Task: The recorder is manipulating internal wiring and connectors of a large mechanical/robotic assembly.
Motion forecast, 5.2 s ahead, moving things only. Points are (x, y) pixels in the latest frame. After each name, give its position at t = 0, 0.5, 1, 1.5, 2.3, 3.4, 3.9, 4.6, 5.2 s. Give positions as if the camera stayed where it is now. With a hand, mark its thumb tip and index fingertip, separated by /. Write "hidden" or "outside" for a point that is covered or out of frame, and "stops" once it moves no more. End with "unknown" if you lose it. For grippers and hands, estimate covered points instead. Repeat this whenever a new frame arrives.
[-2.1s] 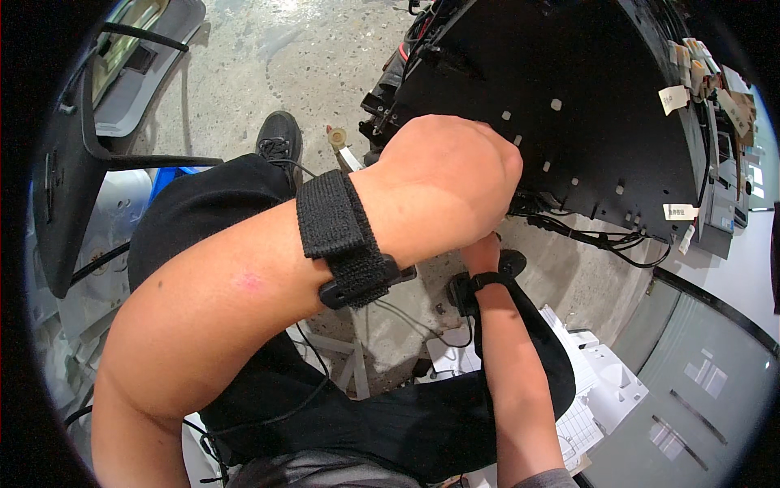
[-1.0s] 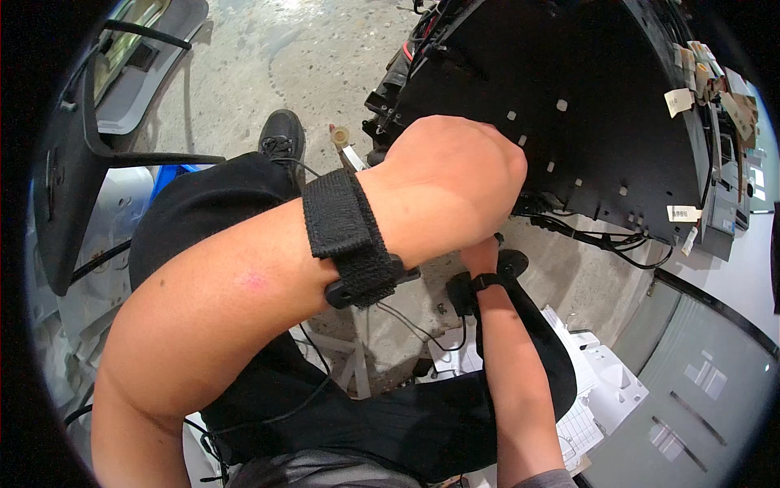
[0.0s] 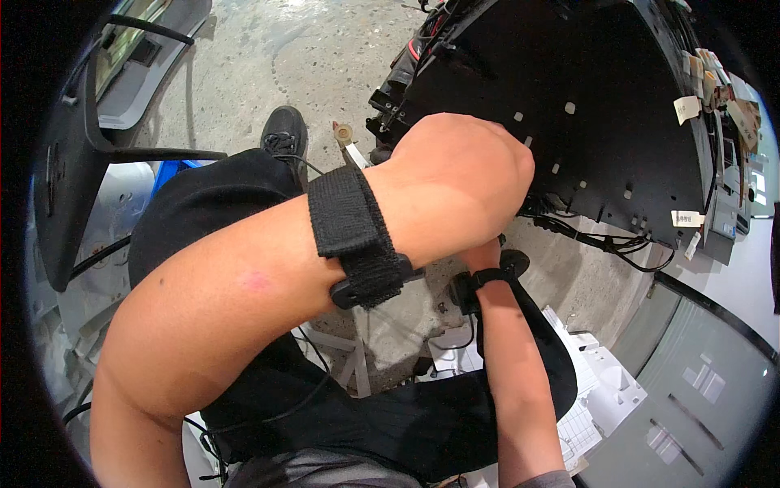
right hand: (462, 227)/(463, 218) (469, 226)/(475, 223) (459, 227)/(464, 229) (469, 228)/(468, 240) (467, 231)/(462, 221) (476, 231)/(477, 229) (472, 231)/(472, 221) (463, 234)/(462, 228) (476, 235)/(473, 227)

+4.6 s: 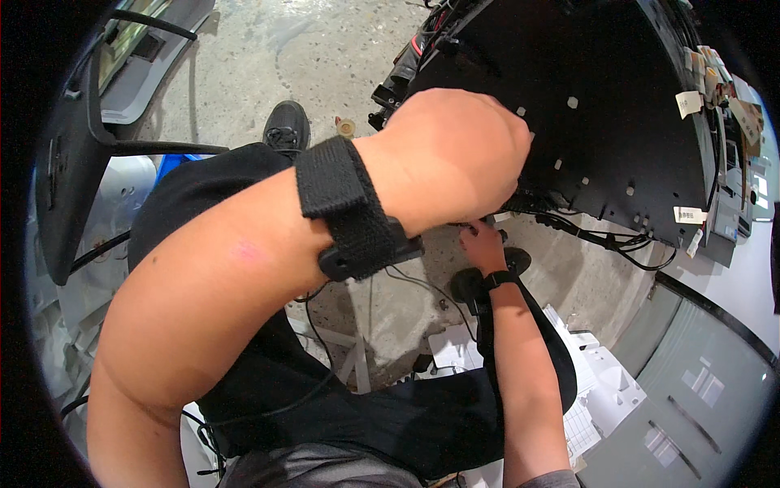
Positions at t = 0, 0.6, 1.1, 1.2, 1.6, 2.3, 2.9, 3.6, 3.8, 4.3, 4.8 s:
left hand: (503, 168)/(489, 151) (476, 138)/(467, 123) (491, 149)/(480, 132) (485, 150)/(475, 133) (491, 153)/(474, 142) (498, 161)/(484, 146) (503, 167)/(488, 152) (507, 173)/(490, 158) (507, 176)/(488, 161) stops
right hand: (465, 231)/(464, 224) (478, 232)/(475, 224) (474, 228)/(472, 230) (476, 231)/(474, 238) (477, 228)/(481, 236) (475, 228)/(478, 217) (472, 230)/(468, 221) (472, 233)/(474, 233) (473, 231)/(475, 230) (482, 227)/(483, 229) (473, 228)/(471, 233)

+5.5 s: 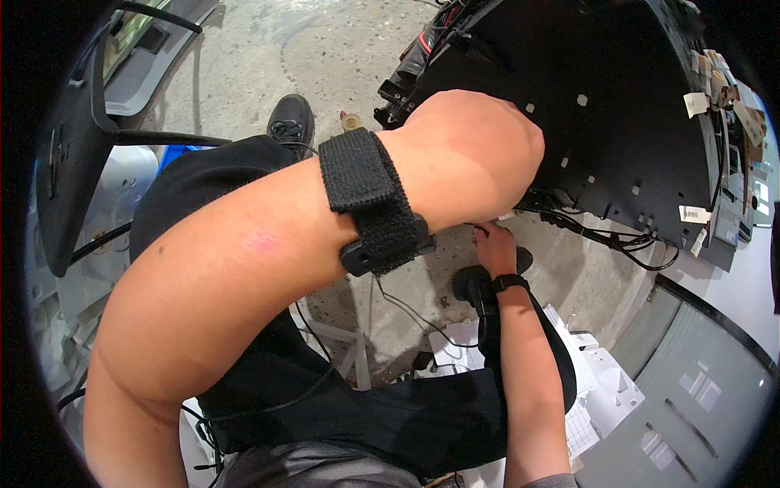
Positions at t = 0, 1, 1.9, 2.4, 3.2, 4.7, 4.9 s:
thin black hex key: hidden (502, 272) (507, 208) (501, 236) (478, 258) (443, 209) (441, 208)
left hand: (510, 176)/(489, 158) (459, 257)/(464, 235) unknown
right hand: (479, 231)/(475, 228) (525, 297)/(517, 280) (530, 228)/(522, 215) (524, 245)/(518, 233) (494, 259)/(482, 264) (458, 205)/(447, 213) (458, 206)/(447, 214)

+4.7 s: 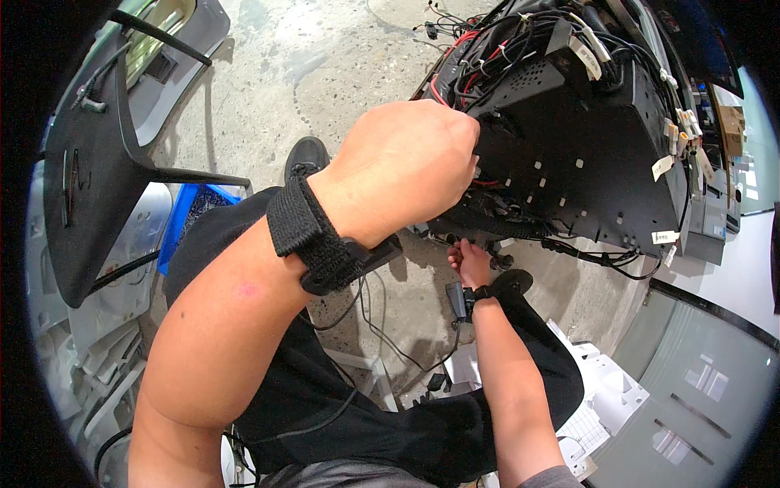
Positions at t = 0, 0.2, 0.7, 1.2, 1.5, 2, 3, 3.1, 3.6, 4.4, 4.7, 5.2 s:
right hand: (464, 238)/(454, 245) (464, 238)/(454, 246) (465, 235)/(455, 243) (458, 238)/(456, 248) (461, 238)/(463, 244) (451, 244)/(454, 244) (452, 243)/(447, 242) (454, 242)/(447, 243) (458, 237)/(447, 249) (459, 243)/(459, 235) (464, 239)/(467, 233) (453, 238)/(456, 235)

